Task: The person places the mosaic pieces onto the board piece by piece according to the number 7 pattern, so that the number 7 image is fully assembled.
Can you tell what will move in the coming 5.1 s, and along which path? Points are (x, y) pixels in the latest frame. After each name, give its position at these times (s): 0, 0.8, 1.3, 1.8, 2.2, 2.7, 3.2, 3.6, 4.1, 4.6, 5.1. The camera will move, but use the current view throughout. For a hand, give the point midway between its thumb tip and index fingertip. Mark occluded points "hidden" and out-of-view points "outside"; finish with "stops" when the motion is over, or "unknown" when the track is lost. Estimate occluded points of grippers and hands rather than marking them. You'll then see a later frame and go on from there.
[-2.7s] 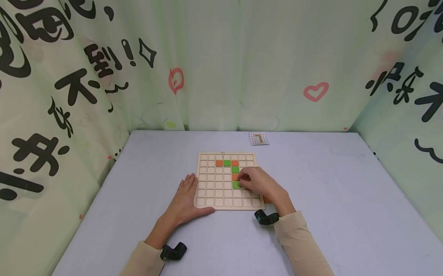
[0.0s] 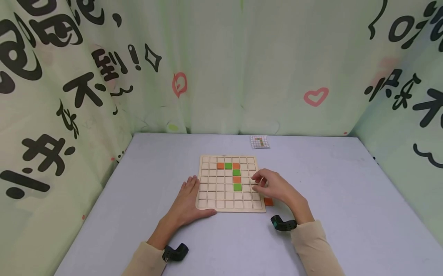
orange square mosaic tile: (269, 202) (268, 201) (268, 201) (268, 200) (269, 200) (269, 200) (270, 199) (270, 197) (267, 194) (258, 191) (253, 190)
right hand: (258, 183) (268, 192) (269, 195) (270, 197) (271, 198) (273, 200) (273, 199) (273, 197) (270, 195) (262, 191) (257, 190)

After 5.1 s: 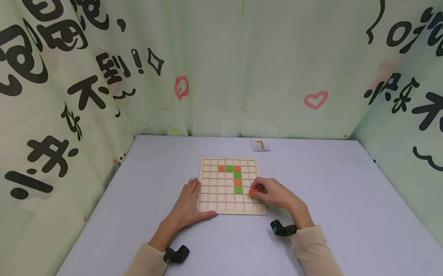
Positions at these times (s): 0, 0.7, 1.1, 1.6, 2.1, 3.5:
orange square mosaic tile: (253, 192) (248, 193) (247, 192) (245, 193) (243, 195) (239, 198)
right hand: (257, 192) (253, 191) (252, 191) (250, 192) (248, 192) (245, 196)

